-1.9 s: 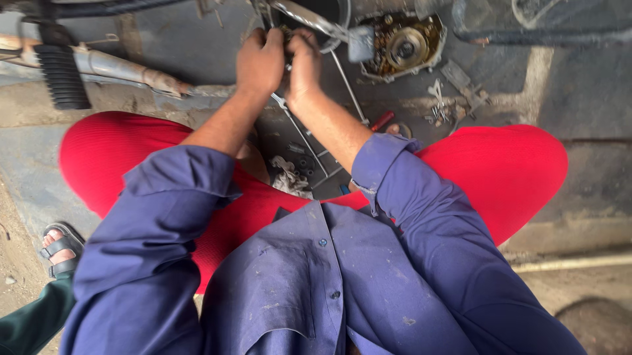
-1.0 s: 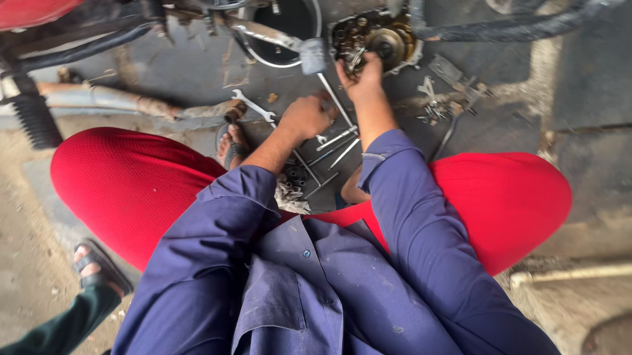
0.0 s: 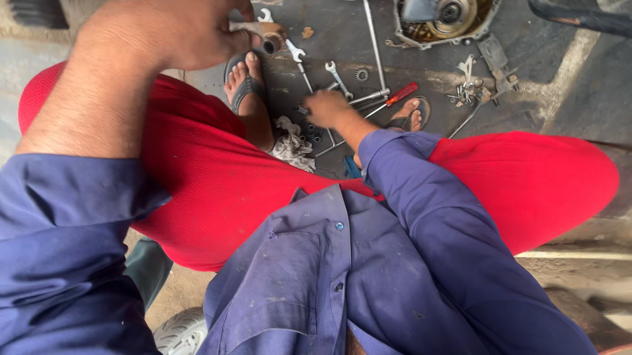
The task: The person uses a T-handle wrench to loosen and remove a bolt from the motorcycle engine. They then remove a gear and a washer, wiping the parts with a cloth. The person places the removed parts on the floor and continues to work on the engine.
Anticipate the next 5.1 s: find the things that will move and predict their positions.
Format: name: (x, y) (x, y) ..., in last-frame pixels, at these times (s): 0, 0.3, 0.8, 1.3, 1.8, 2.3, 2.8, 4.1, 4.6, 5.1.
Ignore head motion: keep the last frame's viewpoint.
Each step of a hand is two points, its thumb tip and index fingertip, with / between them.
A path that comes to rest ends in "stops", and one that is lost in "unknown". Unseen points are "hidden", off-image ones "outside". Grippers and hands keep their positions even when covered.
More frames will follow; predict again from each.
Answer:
white cloth rag: (292, 146) (292, 146) (294, 155) (302, 115) (294, 127) (293, 142) (418, 48) (413, 112) (407, 121) (396, 123)
clutch holder tool with blue-taped handle: (370, 105) (370, 105) (370, 105) (370, 105) (370, 105) (307, 142) (335, 43) outside outside outside
left hand: (256, 47)/(246, 17) (249, 69)/(244, 36) (256, 63)/(254, 39) (272, 68)/(262, 40) (272, 62)/(270, 35) (278, 89)/(280, 46) (331, 70)/(314, 51) outside outside outside
right hand: (309, 119)/(309, 107) (303, 142)/(298, 122) (298, 152)/(292, 145) (316, 127)/(312, 118) (313, 141)/(300, 134) (313, 146)/(304, 137) (434, 22)/(426, 10) (409, 102)/(408, 91) (394, 112)/(396, 99) (386, 115)/(388, 105)

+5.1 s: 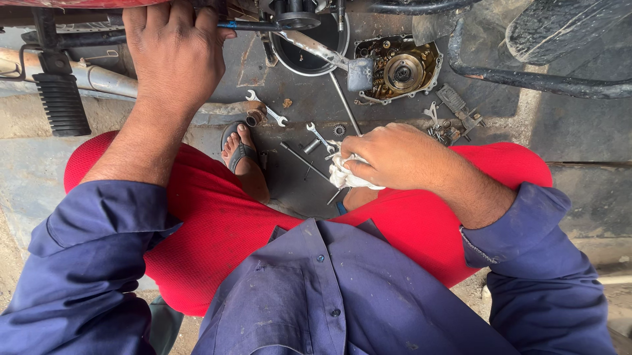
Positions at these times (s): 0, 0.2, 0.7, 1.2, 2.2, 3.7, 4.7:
white cloth rag: (348, 172) (347, 174) (346, 176) (346, 150) (329, 138) (276, 55) (283, 48)
clutch holder tool with blue-taped handle: (237, 26) (235, 24) (236, 36) (239, 33) (249, 37) (249, 25) (252, 20)
left hand: (219, 34)/(202, 14) (213, 35)/(203, 17) (220, 43)/(210, 32) (222, 44)/(209, 29) (245, 44)/(228, 47) (216, 37)/(221, 13) (210, 31)/(223, 5)
right hand: (345, 165)/(348, 156) (344, 169)/(348, 160) (344, 173)/(348, 163) (347, 143)/(349, 136) (337, 126)/(339, 118) (325, 15)/(282, 28) (326, 8)/(292, 20)

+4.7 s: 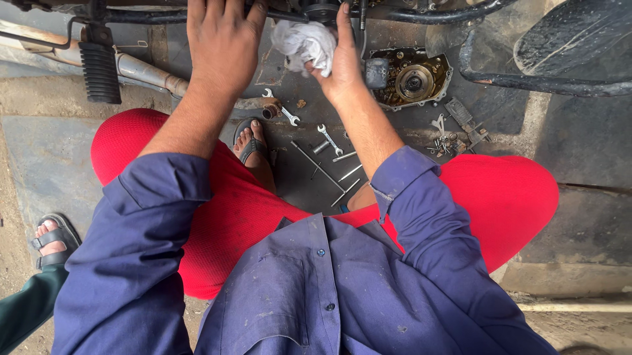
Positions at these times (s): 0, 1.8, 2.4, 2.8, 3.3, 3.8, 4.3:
white cloth rag: (304, 45) (301, 48) (277, 60) (256, 134) (233, 267) (232, 250) (232, 250)
clutch holder tool with blue-taped handle: (279, 15) hidden hidden hidden hidden hidden (249, 16)
left hand: (240, 22)/outside (248, 20)/(250, 18) (288, 71)/(285, 33) (278, 103)/(263, 118) (208, 275)/(217, 263) (286, 129)/(285, 118) (287, 132)/(286, 123)
right hand: (348, 12)/(315, 23) (330, 20)/(313, 32) (304, 41)/(277, 38) (299, 109)/(301, 100) (323, 158)/(324, 155) (337, 160)/(335, 150) (353, 164)/(352, 162)

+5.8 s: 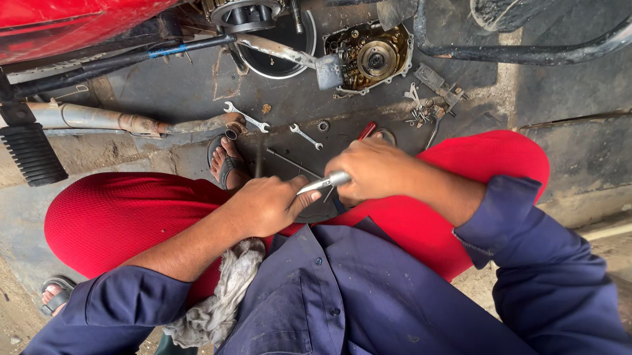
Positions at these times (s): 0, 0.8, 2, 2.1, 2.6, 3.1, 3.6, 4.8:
long chrome T-handle socket wrench: (301, 189) (251, 191) (316, 132) (317, 129) (321, 118) (318, 114) (315, 114) (350, 113)
steel socket: (338, 178) (324, 212) (251, 49) (254, 50) (249, 40) (252, 39) stops
left hand: (317, 199)/(306, 190) (313, 226)/(293, 221) (254, 73)/(281, 82) (254, 71)/(282, 78) (246, 55)/(272, 62) (224, 44)/(260, 44) (233, 23)/(247, 32) (235, 20)/(224, 26)
right hand: (347, 187)/(339, 182) (331, 230)/(331, 228) (322, 141)/(333, 138) (324, 137)/(336, 131) (336, 128)/(347, 120) (335, 118)/(342, 111) (330, 107)/(344, 114) (267, 115)/(284, 103)

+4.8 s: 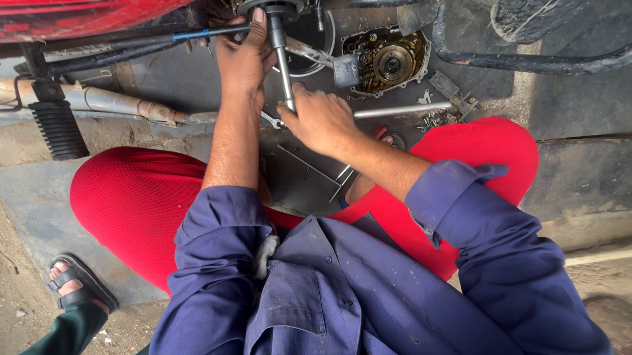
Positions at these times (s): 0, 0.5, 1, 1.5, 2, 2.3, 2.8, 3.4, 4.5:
long chrome T-handle socket wrench: (363, 114) (366, 114) (363, 107) (362, 110) (358, 112) (360, 109) (361, 109) (362, 106) (290, 87)
left hand: (259, 16)/(247, 21) (260, 21)/(247, 25) (256, 22)/(247, 24) (257, 25)/(254, 25) (279, 40)/(253, 27) (279, 39)/(256, 30) (278, 40)/(262, 31) (284, 32)/(285, 40) (265, 17)/(278, 25)
right hand: (282, 110)/(300, 100) (281, 108)/(298, 99) (291, 104)/(301, 93) (284, 104)/(298, 73) (278, 102)/(296, 69) (283, 105)/(299, 67) (285, 106)/(300, 66) (287, 105)/(300, 62) (282, 99)/(293, 61)

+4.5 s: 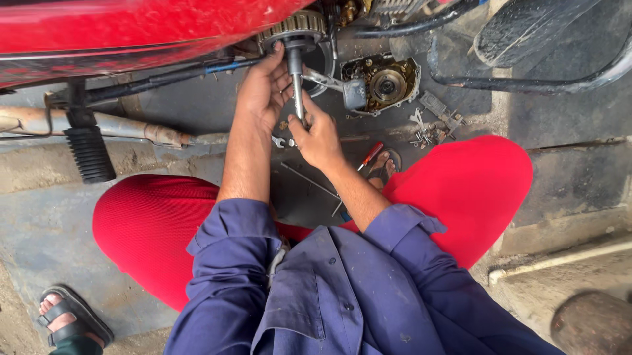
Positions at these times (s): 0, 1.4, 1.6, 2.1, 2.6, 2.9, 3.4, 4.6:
long chrome T-handle socket wrench: (299, 108) (302, 123) (303, 125) (306, 124) (308, 120) (309, 119) (320, 129) (297, 82)
left hand: (279, 47)/(289, 53) (273, 51)/(284, 59) (274, 49)/(285, 58) (270, 51)/(276, 66) (299, 72)/(314, 86) (301, 68)/(313, 88) (307, 58)/(315, 79) (316, 108)/(323, 108)
right hand: (292, 119)/(301, 85) (296, 106)/(287, 92) (296, 105)/(288, 90) (300, 94)/(286, 87) (333, 90)/(328, 96) (300, 139)/(325, 142) (321, 125)/(341, 135) (244, 164)/(271, 155)

